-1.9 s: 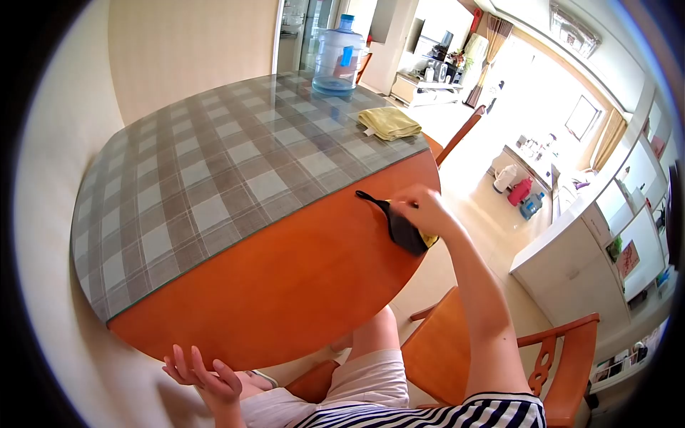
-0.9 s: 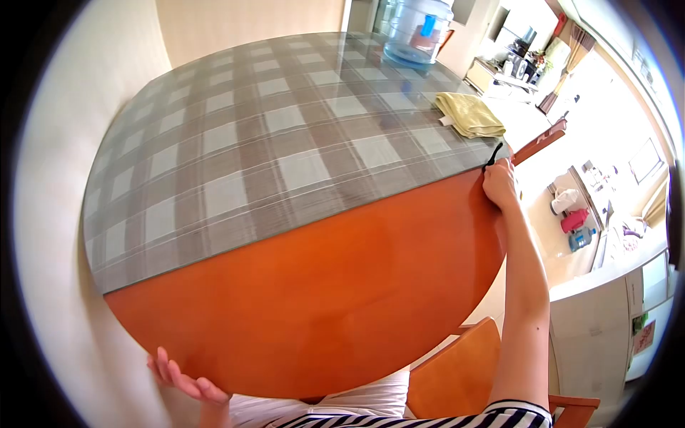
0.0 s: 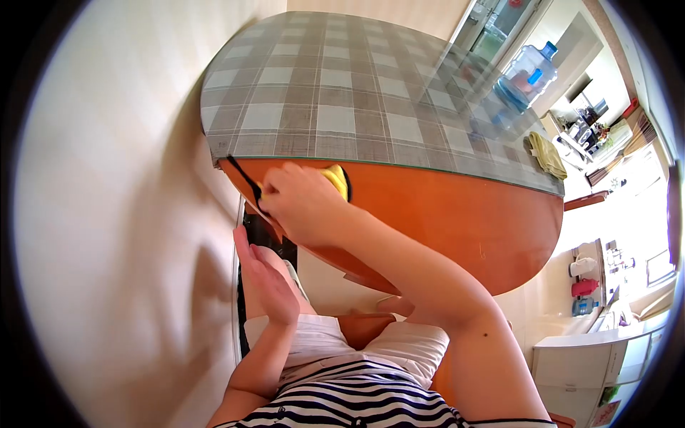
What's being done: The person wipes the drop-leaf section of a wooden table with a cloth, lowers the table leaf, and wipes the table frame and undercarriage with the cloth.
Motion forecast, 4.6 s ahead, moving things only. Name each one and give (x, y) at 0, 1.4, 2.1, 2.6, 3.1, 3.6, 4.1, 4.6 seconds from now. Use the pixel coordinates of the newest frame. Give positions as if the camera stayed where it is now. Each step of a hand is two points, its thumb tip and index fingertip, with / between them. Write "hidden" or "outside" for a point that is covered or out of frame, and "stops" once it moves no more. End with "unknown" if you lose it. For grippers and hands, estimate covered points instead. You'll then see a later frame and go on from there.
yellow and dark gray cleaning cloth: (312, 187) (281, 185) (265, 187) (268, 179) (297, 204) (333, 223) (485, 292) (453, 284)
left hand: (252, 263)/(238, 231) (209, 275)/(227, 251) (249, 240)/(253, 221) (264, 233)/(271, 215) (267, 241)/(270, 220) (275, 247)/(280, 226) (326, 266)/(335, 253) (323, 270)/(340, 265)
right hand: (281, 214)/(274, 211) (246, 199)/(242, 194) (246, 195)/(255, 182) (252, 189)/(261, 178) (280, 216)/(286, 206) (293, 240)/(287, 226) (463, 303)/(467, 291) (410, 286)/(417, 285)

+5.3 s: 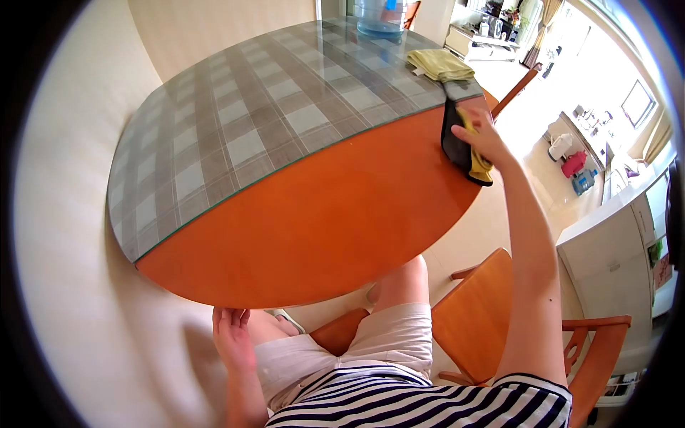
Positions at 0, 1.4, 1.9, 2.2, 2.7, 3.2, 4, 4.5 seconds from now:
yellow and dark gray cleaning cloth: (464, 144) (472, 132) (337, 187) (375, 150) (438, 125) (478, 111) (482, 119) (484, 124)
left hand: (221, 312)/(225, 296) (225, 287)/(206, 263) (226, 287)/(203, 264) (238, 278)/(208, 257) unknown
right hand: (455, 129)/(465, 118) (473, 126)/(468, 124) (304, 217)/(302, 198) (359, 161)/(361, 160) unknown

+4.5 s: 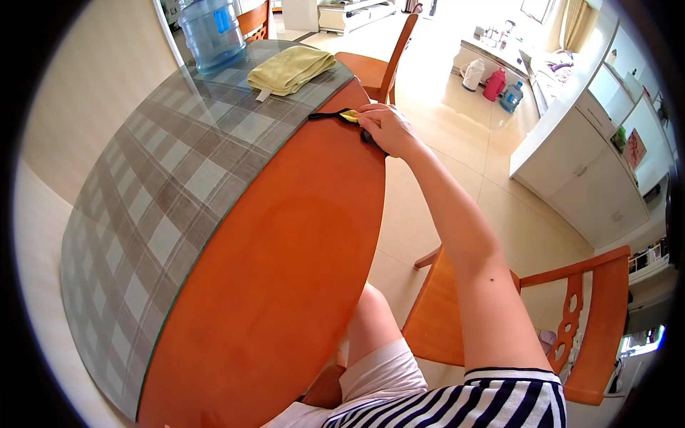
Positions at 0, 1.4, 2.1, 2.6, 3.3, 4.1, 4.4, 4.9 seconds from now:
yellow and dark gray cleaning cloth: (362, 123) (386, 156) (374, 146) (305, 204) (207, 296) (284, 245) (203, 422) outside
right hand: (364, 119)/(362, 121) (383, 142)/(380, 144) (380, 153)/(379, 157) unknown

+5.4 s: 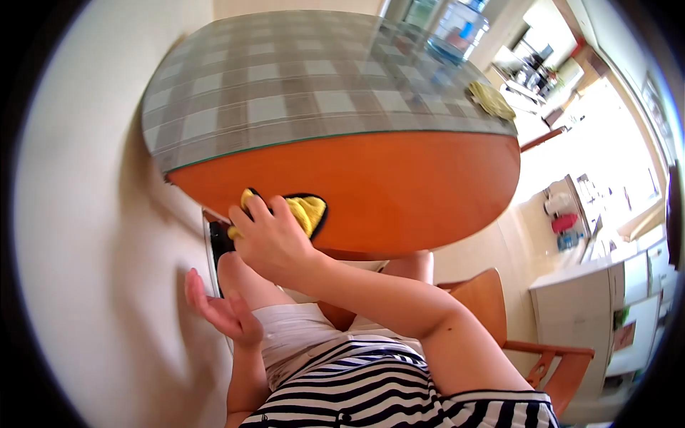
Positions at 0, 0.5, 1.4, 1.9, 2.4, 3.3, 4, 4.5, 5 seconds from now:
yellow and dark gray cleaning cloth: (290, 215) (474, 231) (475, 234) (496, 214) (490, 223) (476, 244) (496, 154) (486, 144) (481, 146)
curved wooden table leaf: (356, 192) (356, 192) (356, 192) (356, 192) (375, 170) (375, 209) (375, 226) (383, 229) (379, 234)
left hand: (231, 294)/(196, 278) (303, 257)/(281, 231) (367, 219)/(364, 188) (385, 229)/(379, 207) (284, 216)/(296, 217) (298, 249)/(299, 245) (289, 252)/(292, 243) (313, 276)/(295, 250) (273, 282)/(271, 272)
right hand: (250, 245)/(252, 238) (455, 252)/(456, 248) (465, 238)/(476, 229) (508, 205)/(504, 200) (509, 206)/(490, 200) (495, 228)/(478, 223) (494, 160)/(501, 150) (488, 150)/(495, 146) (477, 146)/(474, 144)

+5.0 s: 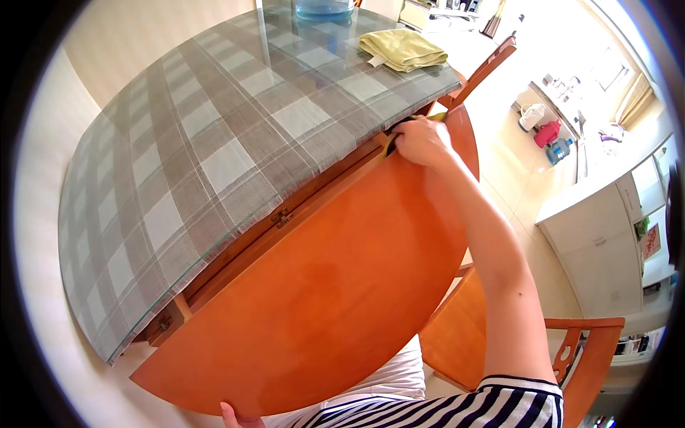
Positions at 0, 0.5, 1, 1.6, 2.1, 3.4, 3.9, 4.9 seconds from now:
yellow and dark gray cleaning cloth: (407, 131) (377, 153) (396, 138) (373, 152) (380, 144) (448, 130) (423, 126) (411, 122)
curved wooden table leaf: (332, 280) (328, 274) (327, 275) (388, 213) stops
left hand: (232, 409)/(230, 394) (221, 403)/(229, 390) (220, 402)/(224, 387) (222, 411)/(206, 401) (272, 290)/(248, 262) (270, 285)/(245, 260) (344, 253)/(338, 211) (414, 123)/(385, 125)
right hand: (401, 136)/(397, 132) (388, 150)/(377, 145) (406, 132)/(406, 126) (381, 145)/(386, 140) (389, 142)/(393, 137) (412, 143)/(416, 128) (390, 156)/(402, 147) (431, 217)/(431, 199)

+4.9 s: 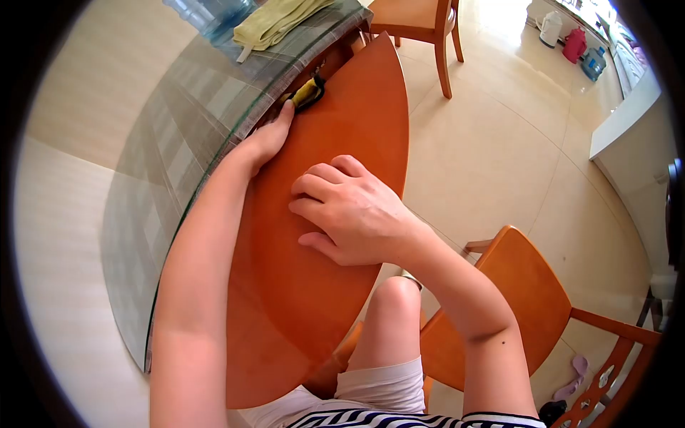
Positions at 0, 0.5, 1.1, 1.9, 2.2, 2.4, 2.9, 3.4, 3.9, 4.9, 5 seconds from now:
yellow and dark gray cleaning cloth: (305, 94) (300, 91) (301, 92) (298, 87) (302, 88) (298, 93) (291, 104) (291, 100) (295, 103) (173, 263) (170, 279)
left hand: (292, 100)/(284, 111) (291, 99)/(293, 113) (281, 115)/(290, 123) (301, 100)/(305, 119) (305, 108)/(312, 123) (294, 118)/(299, 132) (271, 117)/(285, 130) (281, 115)/(288, 129) (264, 143)/(273, 152) (144, 289)/(154, 284) (156, 314)/(160, 307)
right hand: (309, 238)/(305, 211) (309, 238)/(312, 216) (316, 235)/(318, 219) (316, 230)/(335, 227) (319, 232)/(340, 231) (319, 230)/(338, 230) (318, 224)/(336, 227) (322, 221)/(342, 225) (323, 217)/(338, 222) (202, 241)/(195, 225) (181, 250)/(179, 238)

